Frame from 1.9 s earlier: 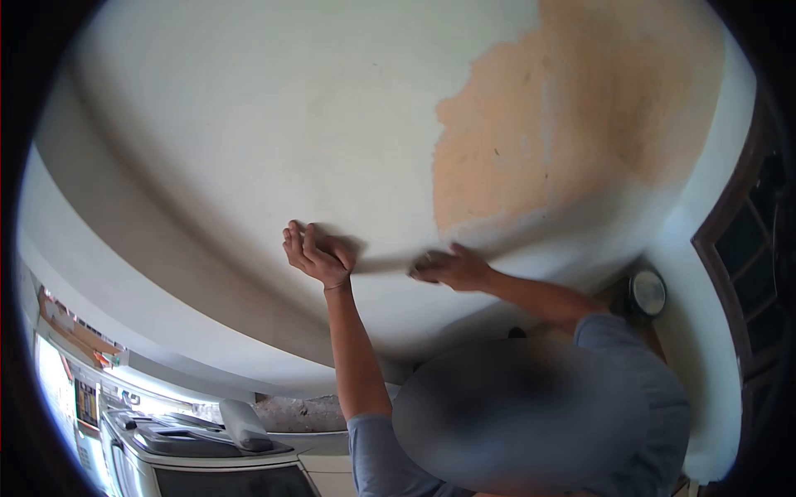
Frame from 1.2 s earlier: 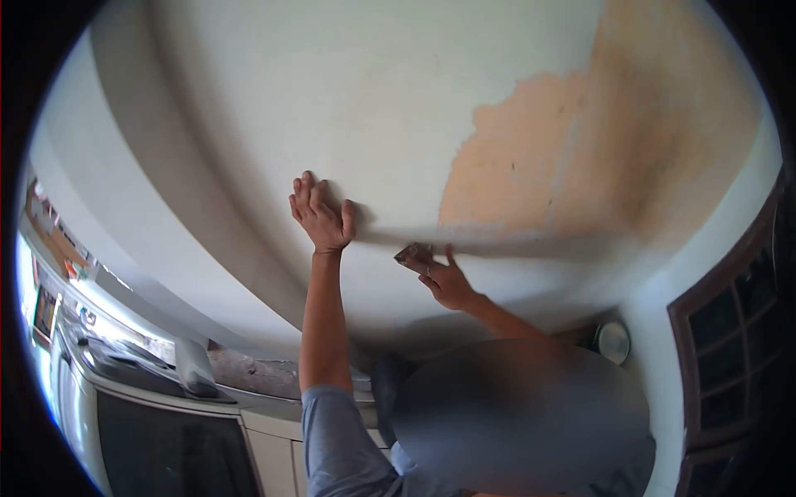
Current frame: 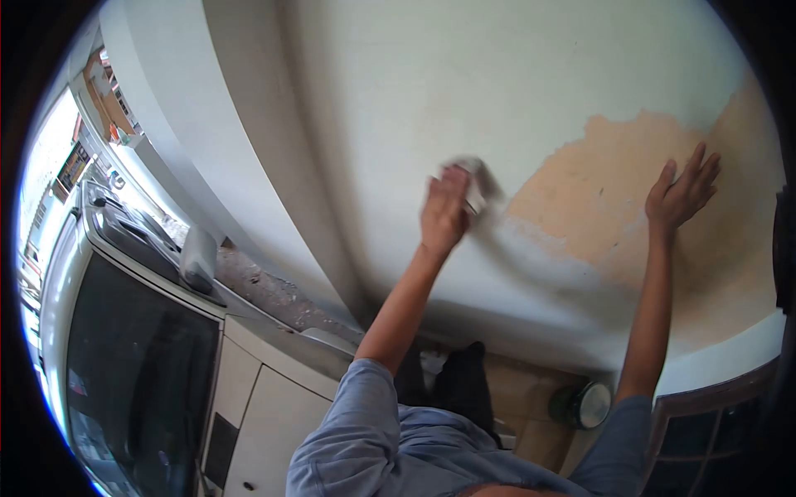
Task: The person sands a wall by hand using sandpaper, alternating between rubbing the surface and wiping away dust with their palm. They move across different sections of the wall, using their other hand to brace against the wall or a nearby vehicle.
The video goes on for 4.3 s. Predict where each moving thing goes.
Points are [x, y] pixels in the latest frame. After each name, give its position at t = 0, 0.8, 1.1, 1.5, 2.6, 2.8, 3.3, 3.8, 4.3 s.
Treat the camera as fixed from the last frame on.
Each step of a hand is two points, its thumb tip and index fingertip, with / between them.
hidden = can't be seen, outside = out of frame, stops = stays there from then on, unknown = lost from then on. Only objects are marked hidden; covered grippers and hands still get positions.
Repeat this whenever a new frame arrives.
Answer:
folded gray-brown sandpaper: [461, 181] [356, 158] [346, 144] [407, 179] [455, 194] [463, 197] [491, 167] outside [417, 91]
left hand: [454, 200]/[460, 172] [376, 165]/[361, 167] [363, 159]/[352, 144] [424, 193]/[407, 174] unknown

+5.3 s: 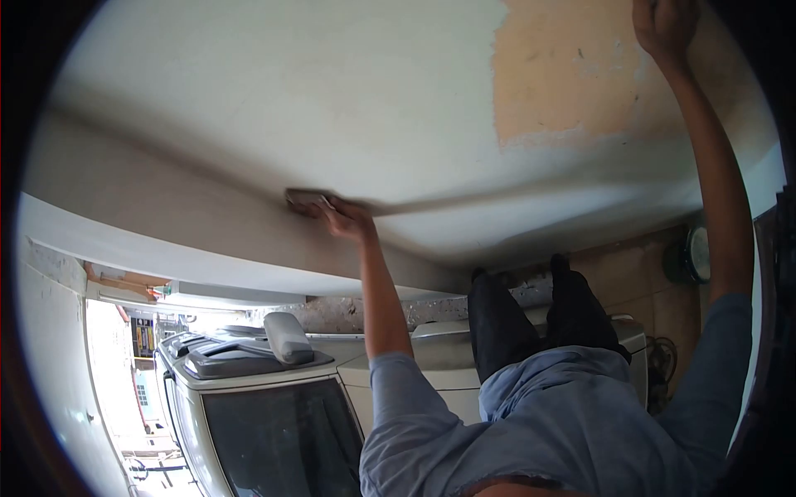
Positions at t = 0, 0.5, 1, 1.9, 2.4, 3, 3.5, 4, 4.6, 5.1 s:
folded gray-brown sandpaper: [308, 201] [218, 159] [230, 140] [322, 26] [346, 13] [313, 118] [279, 191] [185, 111] outside [432, 28]
left hand: [321, 191]/[297, 188] [249, 162]/[230, 154] [269, 138]/[239, 137] [386, 47]/[347, 24] [391, 37]/[357, 6] [336, 130]/[315, 112] [296, 186]/[271, 183] [217, 113]/[190, 107] outside [463, 63]/[448, 27]

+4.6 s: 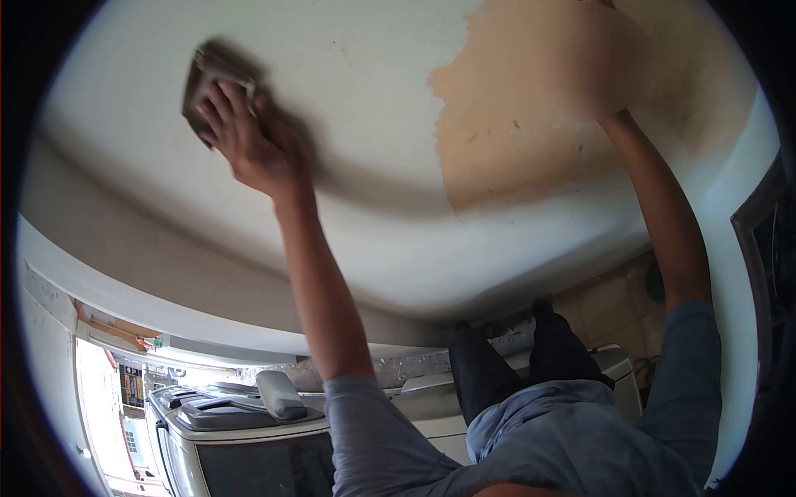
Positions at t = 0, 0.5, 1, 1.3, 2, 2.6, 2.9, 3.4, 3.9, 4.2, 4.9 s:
folded gray-brown sandpaper: [218, 89] [384, 123] [480, 214] [201, 78] [215, 127] [202, 221] [290, 248] [228, 131] [422, 119] outside [165, 13]
left hand: [274, 106]/[243, 88] [413, 151]/[397, 121] [481, 223]/[486, 203] [278, 52]/[248, 28] [259, 145]/[234, 124] [230, 223]/[207, 216] [309, 250]/[289, 242] [271, 137]/[232, 129] [438, 143]/[420, 115] outside [210, 37]/[182, 5]

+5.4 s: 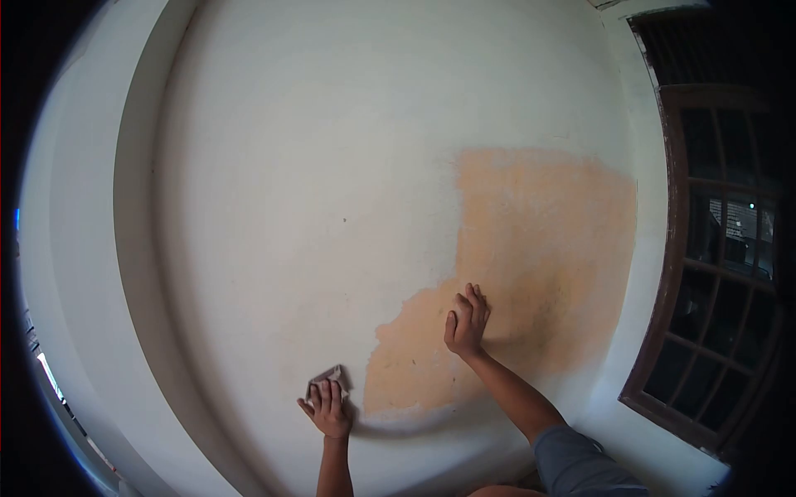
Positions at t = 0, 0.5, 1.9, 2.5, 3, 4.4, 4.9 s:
folded gray-brown sandpaper: [328, 385] [290, 379] [343, 323] [427, 437] [410, 428] [428, 312] [429, 312]
left hand: [335, 396]/[331, 380] [303, 382]/[292, 367] [345, 346]/[343, 325] [425, 443]/[425, 439] [335, 407]/[345, 386] [285, 298]/[253, 273] [278, 245]/[256, 217]

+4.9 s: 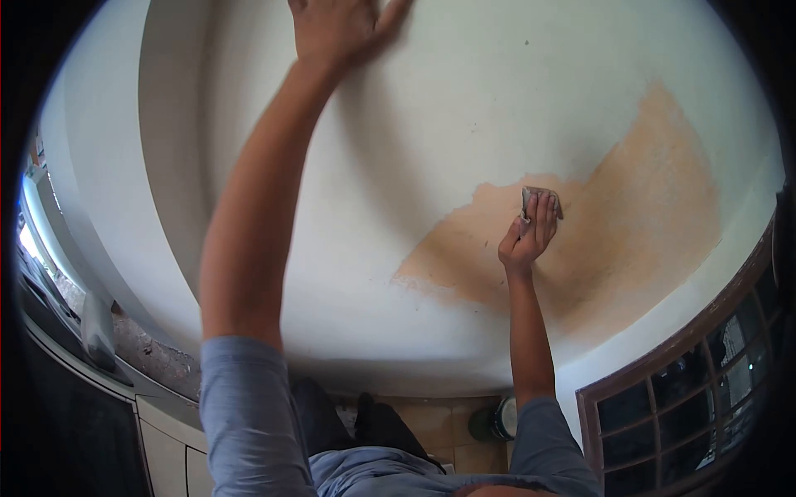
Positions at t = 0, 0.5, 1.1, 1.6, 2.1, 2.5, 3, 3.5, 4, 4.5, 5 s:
folded gray-brown sandpaper: [540, 204] [555, 207] [637, 109] [629, 73] [410, 165] [355, 122] [505, 73] [580, 36] [617, 64] [587, 54] [505, 87]
left hand: [420, 22]/outside [446, 195]/[474, 158] [364, 134]/[360, 90] [278, 170]/[272, 132] [252, 181]/[243, 142] [248, 182]/[242, 146] [243, 182]/[243, 147] [241, 181]/[240, 146] [237, 181]/[240, 146] stops
right hand: [520, 220]/[535, 196] [534, 216]/[552, 196] [612, 115]/[625, 99] [599, 78]/[609, 58] [428, 169]/[407, 156] [390, 131]/[374, 106] [488, 99]/[495, 75] [529, 51]/[534, 27] [588, 65]/[599, 46] [550, 73]/[552, 49] [490, 115]/[482, 92]

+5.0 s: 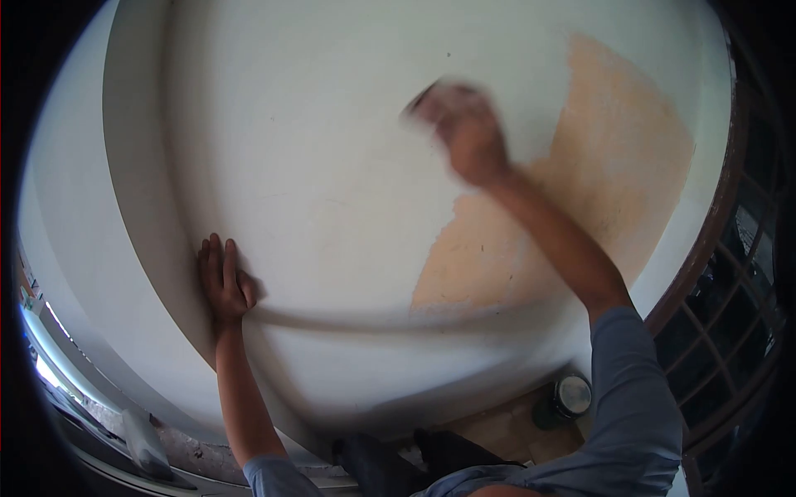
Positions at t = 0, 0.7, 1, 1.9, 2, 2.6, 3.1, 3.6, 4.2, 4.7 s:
folded gray-brown sandpaper: [440, 104] [536, 74] [353, 285] [338, 207] [321, 298] [323, 310] [313, 307] [331, 242] [392, 293] [442, 238]
right hand: [436, 135]/[422, 118] [498, 97]/[501, 75] [365, 286]/[348, 281] [351, 224]/[337, 203] [329, 311]/[313, 301] [331, 316]/[315, 306] [324, 315]/[303, 308] [345, 241]/[326, 228] [399, 290]/[383, 283] [437, 252]/[434, 234]

